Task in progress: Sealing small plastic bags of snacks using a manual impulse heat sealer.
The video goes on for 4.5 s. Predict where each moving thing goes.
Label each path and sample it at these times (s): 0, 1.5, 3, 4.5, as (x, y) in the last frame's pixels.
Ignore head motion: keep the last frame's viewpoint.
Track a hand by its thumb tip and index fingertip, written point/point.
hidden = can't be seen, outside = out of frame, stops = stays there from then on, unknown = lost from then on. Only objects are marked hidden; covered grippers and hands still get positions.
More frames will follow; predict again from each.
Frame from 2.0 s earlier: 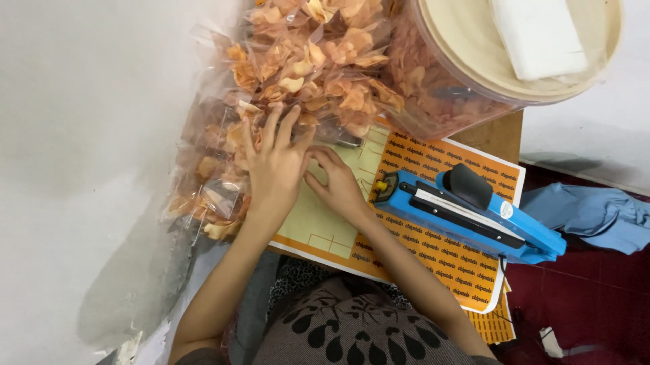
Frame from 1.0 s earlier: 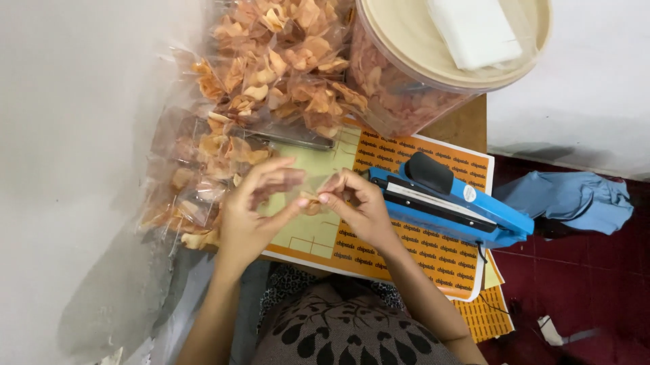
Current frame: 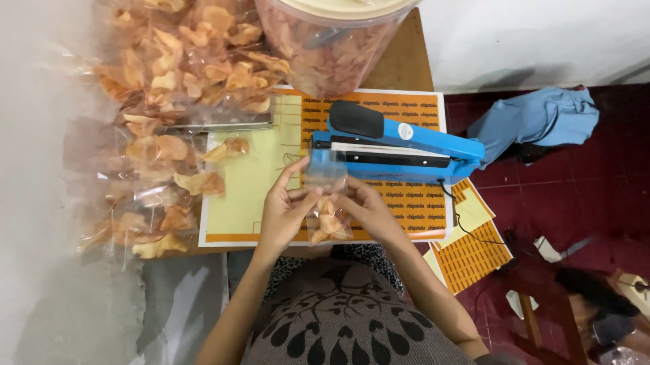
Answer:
small clear bag of chips: (327, 208) (211, 130) (194, 176) (145, 179)
left hand: (323, 192)/(309, 157) (201, 144)/(187, 115) (188, 182)/(181, 156) (123, 181)/(132, 158)
right hand: (329, 195)/(329, 198) (219, 131)/(202, 111) (198, 159)/(189, 163) (207, 164)/(197, 128)

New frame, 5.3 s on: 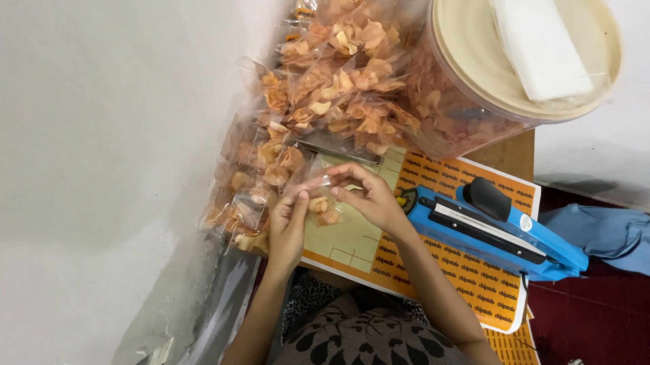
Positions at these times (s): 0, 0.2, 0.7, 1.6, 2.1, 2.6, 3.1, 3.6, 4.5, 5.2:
small clear bag of chips: (323, 203) (328, 205) (322, 223) (306, 221) (265, 271) (273, 280) (293, 278) (291, 273) (286, 266) (285, 260)
small clear bag of chips: hidden hidden (323, 167) (303, 192) stops
left hand: (304, 190)/(319, 182) (309, 192)/(324, 183) (323, 214)/(331, 212) (307, 229)/(319, 234) (225, 270)/(245, 265) (245, 272)/(263, 268) (276, 266)/(289, 266) (277, 260)/(291, 262) (275, 272)/(286, 270) (263, 258)/(277, 260)
right hand: (331, 191)/(327, 168) (335, 188)/(336, 181) (338, 189)/(329, 183) (322, 186)/(320, 186) (286, 237)/(283, 231) (287, 249)/(287, 245) (298, 247)/(296, 243) (292, 238)/(289, 233) (294, 239)/(290, 233) (302, 230)/(300, 227)

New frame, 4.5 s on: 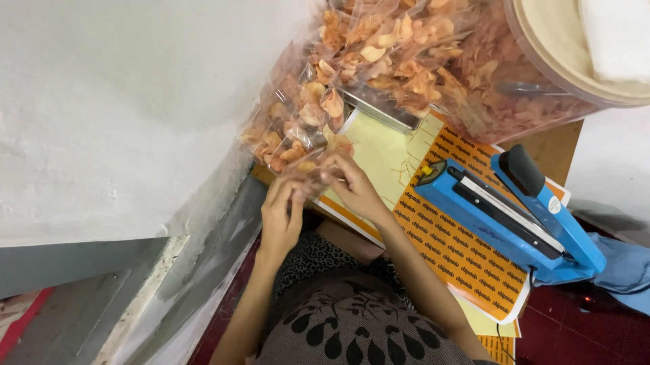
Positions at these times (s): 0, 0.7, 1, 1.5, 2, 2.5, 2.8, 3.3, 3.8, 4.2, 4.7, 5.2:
small clear bag of chips: (309, 191) (309, 185) (316, 191) (358, 187) (383, 194) (454, 231) (492, 243) (507, 237) (513, 232) (512, 230) (512, 230) (516, 236)
left hand: (301, 186)/(310, 190) (291, 173)/(303, 181) (303, 176)/(316, 181) (350, 172)/(365, 164) (372, 172)/(382, 166) (465, 225)/(463, 233) (504, 239)/(496, 247) (524, 246)/(512, 243) (526, 242)/(510, 239) (516, 239)/(499, 253) (517, 235)/(501, 254) (510, 234)/(487, 257)
right hand: (320, 173)/(317, 166) (330, 163)/(329, 160) (356, 158)/(356, 156) (380, 152)/(384, 150) (413, 181)/(407, 157) (468, 232)/(466, 226) (501, 245)/(502, 240) (511, 247)/(503, 249) (517, 237)/(498, 244) (515, 236)/(494, 251) (514, 236)/(493, 254) (514, 240)/(497, 261)

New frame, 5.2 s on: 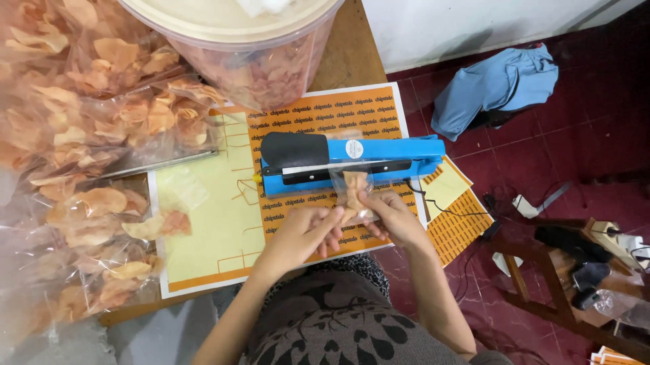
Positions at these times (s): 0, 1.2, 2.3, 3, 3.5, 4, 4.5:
left hand: (338, 208)/(340, 238) (333, 143)/(326, 119) (315, 138)/(311, 128) (313, 136)/(308, 126) (313, 136)/(310, 128) (313, 136)/(311, 127) (316, 136)/(314, 132)
right hand: (360, 192)/(360, 221) (361, 187)/(364, 219) (305, 116)/(298, 111) (300, 111)/(299, 111) (300, 113)/(300, 111) (301, 112)/(301, 110) (305, 115)/(304, 108)

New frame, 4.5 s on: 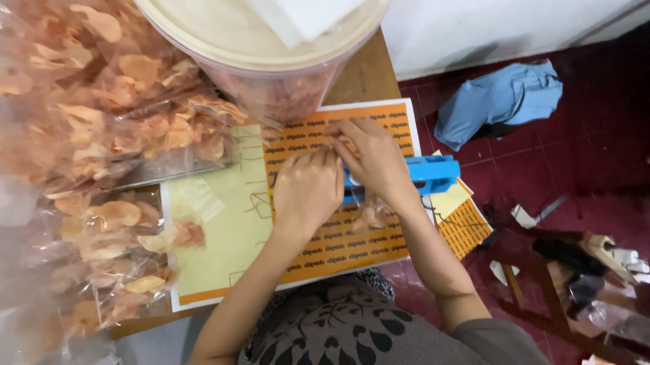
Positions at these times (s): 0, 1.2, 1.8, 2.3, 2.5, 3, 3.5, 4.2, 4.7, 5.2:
small clear bag of chips: (371, 214) (374, 211) (326, 236) (255, 257) (230, 276) (165, 312) (187, 259) (162, 277) (147, 270) (136, 264)
small clear bag of chips: (175, 237) (175, 237) (175, 237) (175, 237) (175, 237) (175, 237) (186, 283) (193, 276) (177, 275) (174, 277)
left hand: (338, 160)/(334, 154) (346, 227)/(352, 221) (320, 254)/(323, 207) (247, 268)/(220, 235) (203, 288)/(197, 279) (118, 334)/(111, 328) (119, 307)/(78, 294) (165, 300)/(148, 301) (142, 302)/(127, 304) (137, 303)/(131, 313)
right hand: (329, 140)/(329, 133) (380, 212)/(371, 214) (334, 255)/(329, 247) (261, 284)/(255, 255) (242, 286)/(232, 267) (199, 306)/(182, 290) (198, 277)/(184, 260) (166, 292)/(152, 275) (151, 266)/(143, 263) (134, 263)/(123, 262)

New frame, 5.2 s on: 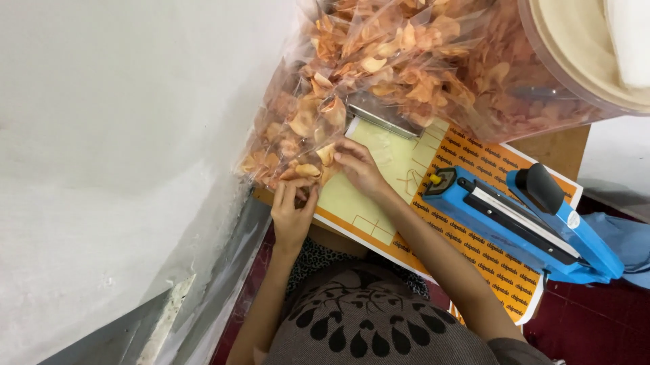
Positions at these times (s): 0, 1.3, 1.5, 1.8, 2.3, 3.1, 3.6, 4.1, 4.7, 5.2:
small clear bag of chips: (326, 157) (364, 145) (353, 133) (349, 147) (353, 146) (349, 141) (359, 148) (376, 163) (384, 176) (384, 176)
small clear bag of chips: (303, 189) (332, 187) (327, 168) (319, 165) (315, 160) (313, 159) (315, 160) hidden hidden hidden
left hand: (314, 183)/(310, 187) (327, 185)/(327, 188) (350, 200)/(349, 197) (340, 186)/(348, 187) (334, 171)/(347, 173) (336, 168)/(344, 175) (343, 173)/(352, 187) (360, 158)/(375, 166) (390, 88)/(393, 36) (419, 129)/(429, 116)
right hand: (331, 155)/(326, 149) (377, 148)/(371, 136) (365, 134)/(359, 118) (357, 138)/(358, 111) (351, 165)/(349, 133) (341, 151)/(346, 131) (351, 153)/(356, 139) (376, 151)/(377, 133) (397, 131)/(401, 102) (394, 117)/(459, 46)

